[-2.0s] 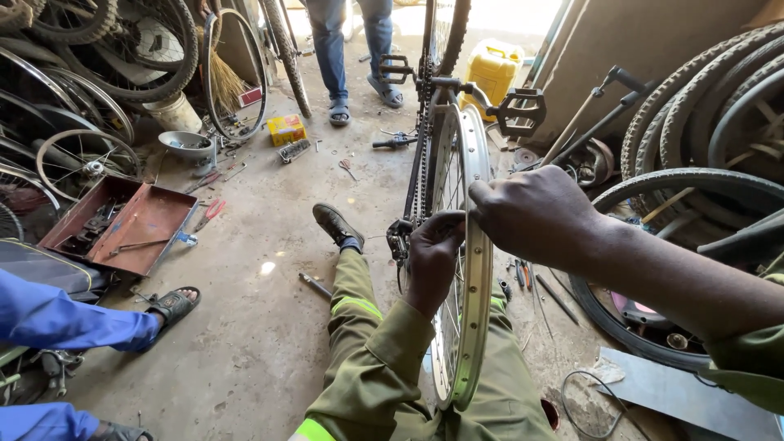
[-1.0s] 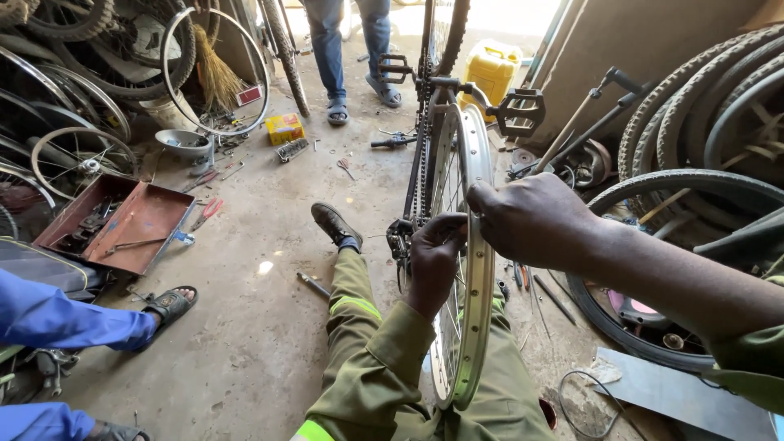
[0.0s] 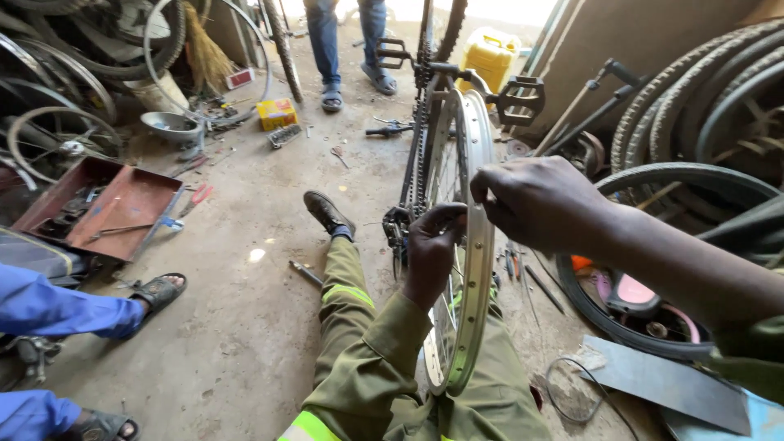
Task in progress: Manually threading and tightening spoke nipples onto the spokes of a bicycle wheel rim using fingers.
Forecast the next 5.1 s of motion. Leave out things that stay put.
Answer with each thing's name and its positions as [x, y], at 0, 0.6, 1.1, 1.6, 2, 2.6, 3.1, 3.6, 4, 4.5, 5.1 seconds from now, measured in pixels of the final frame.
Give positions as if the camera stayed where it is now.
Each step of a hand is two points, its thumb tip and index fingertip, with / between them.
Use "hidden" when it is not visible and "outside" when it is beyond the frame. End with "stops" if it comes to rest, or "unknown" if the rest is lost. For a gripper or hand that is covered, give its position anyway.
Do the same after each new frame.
thin metal spoke: hidden hidden hidden hidden [455, 257] [451, 270] [446, 270] [430, 282] [452, 259] [471, 243] [473, 241]
left hand: [467, 217]/[469, 208] [472, 215]/[475, 207] [468, 218]/[472, 212] [461, 239]/[465, 233] [441, 240]/[450, 225] [458, 291]/[442, 256] [465, 278]/[457, 254] [426, 284]/[425, 282] [447, 259]/[448, 250] [472, 244]/[471, 249] [468, 237]/[470, 247]
right hand: [492, 205]/[487, 193] [487, 216]/[483, 199] [485, 196]/[482, 184] [489, 212]/[484, 205] [498, 203]/[491, 201] [501, 207]/[493, 195] [493, 203]/[487, 204] [495, 208]/[489, 207] [509, 213]/[501, 206] [501, 204]/[496, 202] [500, 208]/[496, 207]

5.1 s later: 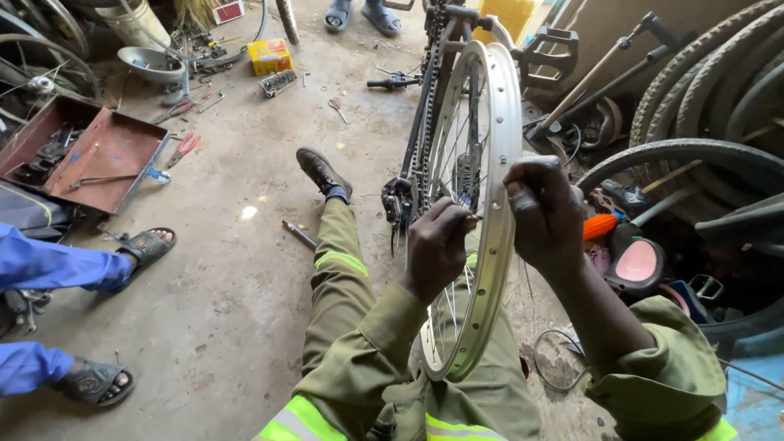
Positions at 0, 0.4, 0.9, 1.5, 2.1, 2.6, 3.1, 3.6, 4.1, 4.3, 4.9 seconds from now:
silver spoked bicycle wheel: [473, 208] [476, 210] [467, 211] [459, 211] [455, 212] [447, 218] [446, 220] [447, 218] [446, 222] [446, 224] [450, 219]
thin metal spoke: [478, 218] [479, 219] [479, 211] [482, 198] [474, 199] [456, 232] [453, 236] [454, 238] stops
left hand: [473, 213]/[474, 225] [476, 218]/[477, 227] [475, 210]/[483, 203] [477, 207]/[481, 195] [466, 223]/[470, 206] [486, 312]/[485, 251] [492, 319]/[480, 262] stops
right hand: [513, 183]/[508, 181] [510, 185]/[503, 183] [497, 203]/[492, 195] [509, 204]/[499, 191] [497, 199]/[500, 203] [501, 243]/[500, 234] [501, 238]/[507, 228] [498, 243]/[509, 237] [496, 244]/[508, 243] [502, 258]/[504, 241] [496, 242]/[507, 237]

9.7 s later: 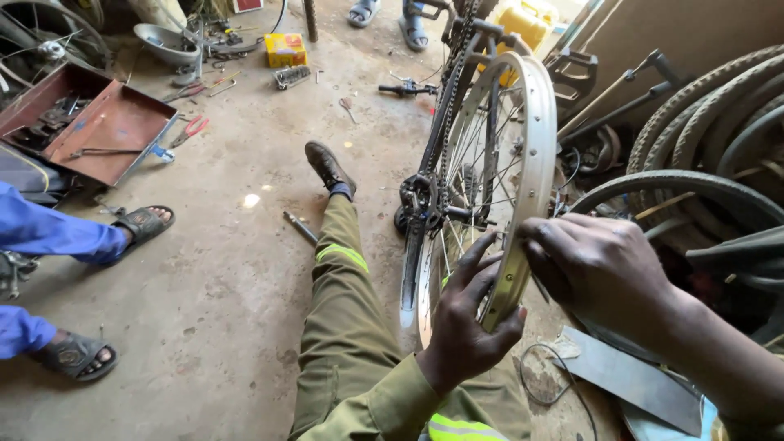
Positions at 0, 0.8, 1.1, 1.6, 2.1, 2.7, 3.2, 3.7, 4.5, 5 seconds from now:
silver spoked bicycle wheel: [489, 214] [493, 206] [498, 211] [495, 211] [504, 197] [503, 196] [502, 201] stops
left hand: [520, 308]/[513, 257] [524, 306]/[518, 257] [524, 305]/[518, 256] [515, 222]/[518, 205] [525, 197]/[532, 194] [516, 195]/[516, 191] [507, 202]/[510, 193] stops
right hand: [525, 243]/[528, 231] [522, 229]/[539, 235] [528, 233]/[540, 235] [534, 211]/[545, 225] [546, 190]/[539, 171] [536, 193]/[541, 193] [541, 191]/[548, 186] [541, 186]/[557, 201] [539, 189]/[546, 191] [533, 188]/[554, 200]

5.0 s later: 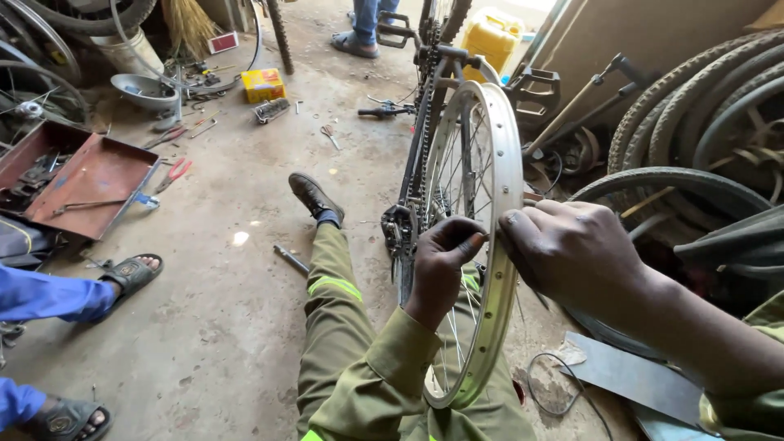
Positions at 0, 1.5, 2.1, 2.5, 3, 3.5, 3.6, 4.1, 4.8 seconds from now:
silver spoked bicycle wheel: [474, 243] [473, 245] [473, 246] [477, 241] [478, 238] [488, 228] [488, 228] [467, 242] [511, 283]
small metal spoke wrench: hidden hidden hidden hidden hidden hidden hidden [542, 285] [510, 332]
left hand: [481, 239]/[484, 231] [484, 236]/[485, 233] [484, 232]/[486, 228] [493, 233]/[496, 224] [490, 234]/[493, 222] [508, 228]/[516, 225] [501, 233]/[515, 224] [427, 335]/[441, 337] [502, 352]/[481, 260]
right hand: [504, 228]/[525, 238] [507, 243]/[519, 235] [505, 231]/[514, 234] [504, 227]/[519, 237] [500, 233]/[510, 229] [507, 236]/[500, 217] [503, 240]/[500, 220] [545, 265]/[541, 261] [509, 306]/[506, 307]

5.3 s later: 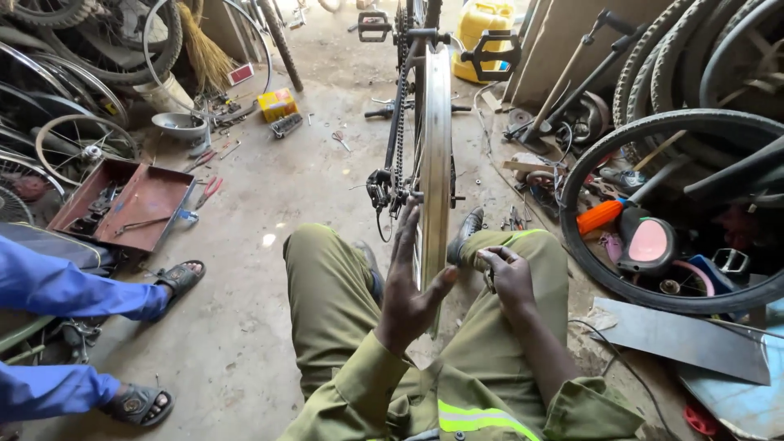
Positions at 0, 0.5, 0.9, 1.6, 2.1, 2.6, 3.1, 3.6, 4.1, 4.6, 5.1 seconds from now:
silver spoked bicycle wheel: [432, 198] [428, 178] [438, 183] [435, 179] [434, 177] [436, 160] [440, 159] [436, 143] [439, 140] [432, 138] [431, 144]
small metal spoke wrench: [488, 277] [485, 266] [484, 259] [483, 253] [480, 254] [475, 261] [474, 260] [482, 249] [469, 235] [471, 214] [471, 160]
left hand: [459, 270]/[415, 200] [471, 209]/[420, 145] [409, 285]/[431, 285] [397, 264]/[422, 249] [400, 250]/[412, 248] [468, 221]/[420, 162] [466, 222]/[428, 161] [418, 171]/[411, 139] [408, 157]/[416, 138] [427, 159]/[423, 132] [411, 174]/[417, 159]
right hand: [482, 249]/[481, 250] [480, 247]/[480, 248] [480, 242]/[475, 240] [475, 235]/[472, 234] [474, 238]/[471, 236] [472, 245]/[468, 244] [472, 246]/[468, 244] [484, 254]/[481, 235] [469, 242]/[466, 228] [475, 219]/[470, 204] [478, 173]/[475, 152]

